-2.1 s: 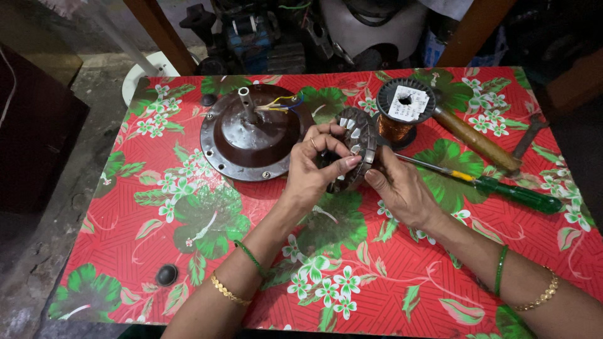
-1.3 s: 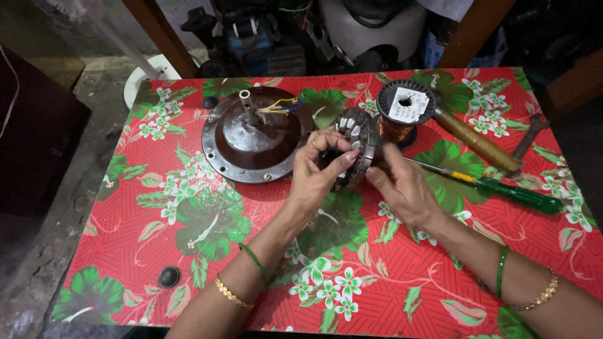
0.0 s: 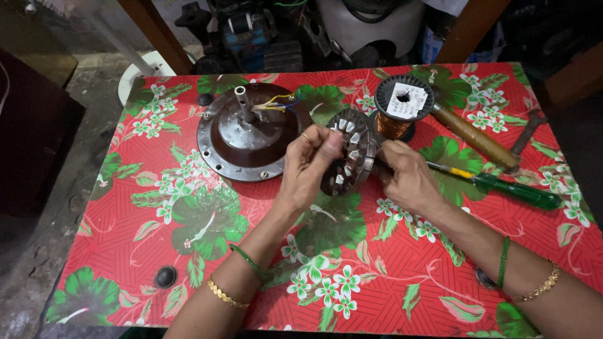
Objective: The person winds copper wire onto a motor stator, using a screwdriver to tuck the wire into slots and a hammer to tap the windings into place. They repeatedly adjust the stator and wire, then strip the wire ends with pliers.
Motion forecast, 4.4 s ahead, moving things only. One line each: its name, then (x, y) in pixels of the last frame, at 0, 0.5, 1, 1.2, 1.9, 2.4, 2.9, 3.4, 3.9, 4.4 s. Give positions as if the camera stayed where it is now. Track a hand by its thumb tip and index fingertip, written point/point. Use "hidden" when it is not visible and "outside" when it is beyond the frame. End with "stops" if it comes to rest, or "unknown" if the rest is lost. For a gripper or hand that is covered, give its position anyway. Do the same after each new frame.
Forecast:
round metal motor stator: (351, 151) (350, 148) (348, 151) (348, 151) (348, 152) (352, 149) (352, 141) stops
thin copper wire strand: hidden hidden hidden hidden hidden hidden hidden (345, 154) (362, 166) (368, 170)
left hand: (343, 144)/(340, 149) (339, 142)/(339, 151) (348, 151)/(342, 153) (327, 134)/(334, 144) (336, 142)/(330, 149) (364, 211)/(335, 109) (364, 187)/(340, 115) (357, 182)/(338, 115) (365, 189)/(339, 115) (363, 187)/(339, 113)
right hand: (381, 172)/(378, 159) (385, 172)/(383, 159) (382, 173)/(374, 156) (384, 174)/(376, 157) (378, 170)/(376, 157) (380, 170)/(375, 155) (374, 162)/(382, 125) (348, 161)/(353, 153) (368, 177)/(371, 164) (378, 176)/(374, 177)

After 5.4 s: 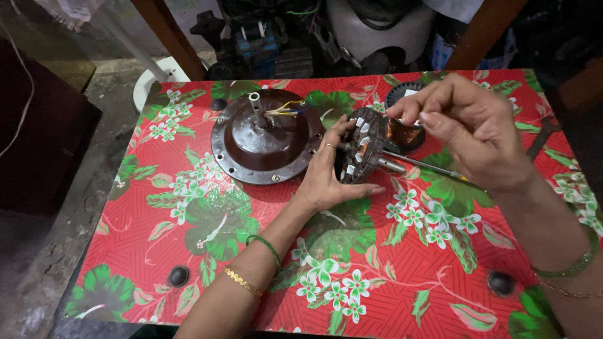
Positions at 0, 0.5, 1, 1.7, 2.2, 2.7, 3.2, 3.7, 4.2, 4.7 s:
thin copper wire strand: (415, 118) (400, 200) (427, 164) (374, 155) (387, 126) (389, 163) (393, 145) (388, 196) (370, 176) (445, 117)
left hand: (376, 192)/(350, 120) (373, 192)/(350, 121) (376, 192)/(350, 121) (376, 192)/(350, 120) (374, 198)/(349, 126) (377, 192)/(348, 125) (377, 192)/(346, 124) (370, 189)/(347, 126) (373, 192)/(345, 126) (385, 194)/(345, 132)
right hand: (426, 121)/(427, 125) (409, 194)/(408, 199) (440, 157)/(437, 164) (383, 159)/(378, 150) (393, 123)/(396, 127) (394, 168)/(396, 167) (398, 148)/(399, 153) (399, 193)/(404, 194) (388, 167)/(386, 173) (461, 109)/(461, 115)

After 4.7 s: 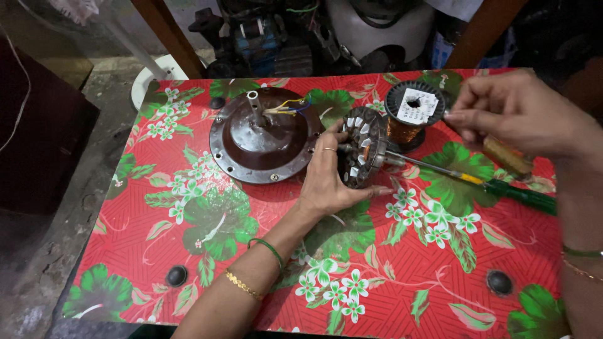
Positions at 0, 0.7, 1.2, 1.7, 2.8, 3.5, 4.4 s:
thin copper wire strand: (445, 116) (385, 137) (393, 150) (377, 192) (468, 96) (467, 145) (470, 183)
left hand: (384, 194)/(345, 131) (383, 194)/(344, 129) (381, 193)/(344, 132) (379, 189)/(343, 125) (380, 192)/(345, 128) (378, 189)/(343, 127) (380, 177)/(343, 120)
right hand: (461, 108)/(461, 114) (395, 139)/(389, 121) (399, 155)/(402, 150) (393, 189)/(388, 187) (479, 96)/(482, 89) (482, 152)/(472, 144) (475, 184)/(472, 175)

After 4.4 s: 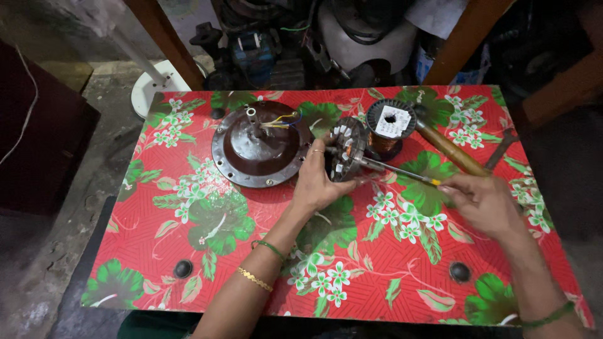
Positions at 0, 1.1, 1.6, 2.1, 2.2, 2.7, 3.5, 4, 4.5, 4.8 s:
round metal motor stator: (346, 150) (344, 168) (344, 168) (344, 168) (344, 168) (344, 168) (344, 168) (352, 185) (357, 158) (357, 158)
black spool of copper wire: (389, 128) (389, 128) (389, 128) (389, 128) (389, 128) (389, 128) (401, 136) (395, 132) stops
thin copper wire strand: (439, 186) (379, 238) (404, 256) (378, 278) (390, 281) (400, 256) (399, 280) (369, 241) (379, 187) (378, 177)
left hand: (361, 181)/(329, 131) (379, 240)/(384, 242) (395, 257)/(388, 253) (401, 259)/(401, 231) (398, 263)/(400, 236) (399, 265)/(396, 264) (398, 282)/(385, 302) (368, 250)/(354, 279) (361, 176)/(387, 193) (332, 165)/(349, 177)
right hand: (443, 187)/(440, 180) (385, 184)/(380, 158) (467, 157)/(456, 173) (387, 284)/(388, 282) (401, 282)/(402, 283) (392, 232)/(381, 227) (391, 167)/(412, 142) (379, 159)/(404, 130) (434, 194)/(397, 196) (419, 192)/(417, 190)

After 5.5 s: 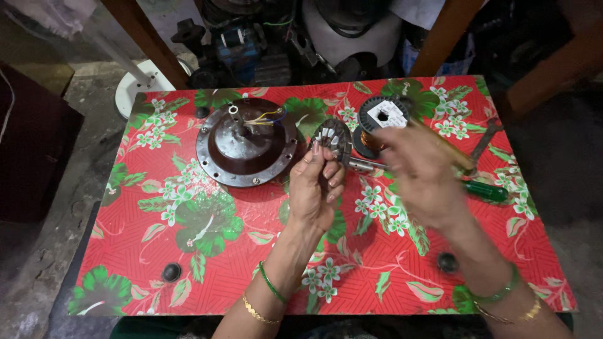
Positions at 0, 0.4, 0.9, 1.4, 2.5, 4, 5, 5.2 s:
thin copper wire strand: (349, 140) (343, 146) (377, 158) (370, 163) (376, 174) (375, 174) (364, 180) (366, 180)
left hand: (315, 148)/(327, 158) (304, 149)/(319, 161) (360, 162)/(370, 167) (363, 152)/(377, 163) (375, 191)/(374, 186) (370, 181)/(373, 176) (362, 174)/(365, 175) (362, 175)/(365, 176)
right hand: (392, 152)/(388, 135) (379, 153)/(377, 154) (382, 152)/(386, 158) (376, 168)/(382, 172) (389, 171)/(386, 164) (385, 171)/(383, 166) (365, 191)/(371, 181) (370, 185)/(373, 176)

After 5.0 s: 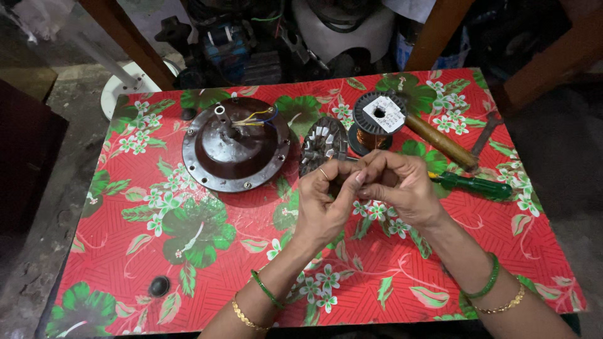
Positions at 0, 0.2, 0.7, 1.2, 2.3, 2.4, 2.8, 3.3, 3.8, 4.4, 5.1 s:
thin copper wire strand: (363, 182) (364, 182) (371, 173) (365, 171) (345, 177) (347, 179) (361, 173) (361, 183) (359, 183) (361, 172) (371, 163)
left hand: (360, 176)/(363, 176) (361, 177)/(363, 177) (365, 192)/(372, 177) (370, 183)/(360, 167) (339, 160)/(340, 159) (342, 162)/(342, 160) (347, 163)/(348, 162) (357, 175)/(360, 168) (355, 172)/(355, 169) (352, 170)/(351, 170) (351, 169)/(349, 168)
right hand: (364, 193)/(370, 183) (369, 187)/(372, 178) (381, 167)/(378, 160) (375, 172)/(373, 170) (359, 197)/(353, 190) (361, 196)/(354, 191) (372, 181)/(373, 176) (359, 195)/(363, 188) (359, 198)/(360, 186) (365, 171)/(364, 166) (386, 160)/(384, 154)

